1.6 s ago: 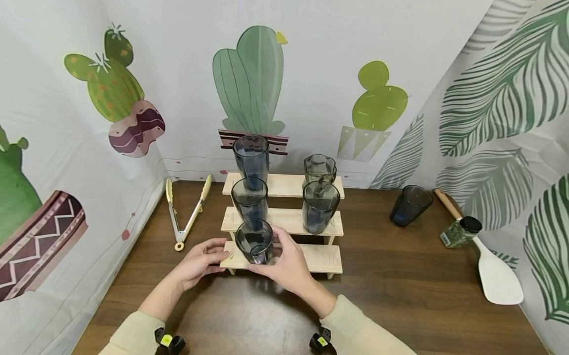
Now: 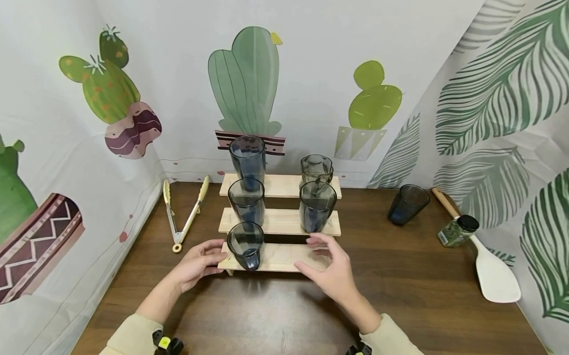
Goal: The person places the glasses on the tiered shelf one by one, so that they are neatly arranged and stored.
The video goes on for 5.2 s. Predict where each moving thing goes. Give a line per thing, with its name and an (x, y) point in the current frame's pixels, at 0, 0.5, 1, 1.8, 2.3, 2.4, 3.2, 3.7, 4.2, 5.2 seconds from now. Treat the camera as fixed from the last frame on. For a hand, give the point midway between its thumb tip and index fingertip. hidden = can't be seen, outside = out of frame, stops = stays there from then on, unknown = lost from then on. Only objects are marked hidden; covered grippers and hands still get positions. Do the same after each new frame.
dark gray drinking glass: (408, 204) (408, 204) (408, 204) (408, 204) (408, 204) (408, 204) (403, 206) (384, 220) (349, 239) (316, 248)
right hand: (305, 250) (370, 225) (411, 210) (410, 203) (409, 204) (409, 205) (403, 208) (382, 223) (348, 242) (315, 252)

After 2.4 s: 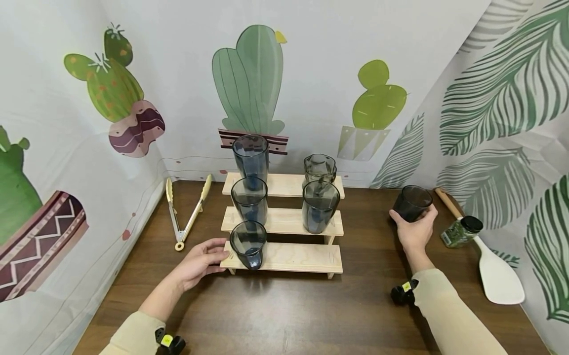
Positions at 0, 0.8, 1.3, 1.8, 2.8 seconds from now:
dark gray drinking glass: (412, 204) (406, 207) (388, 220) (352, 239) (319, 248)
right hand: (412, 205) (406, 209) (385, 223) (351, 242) (318, 252)

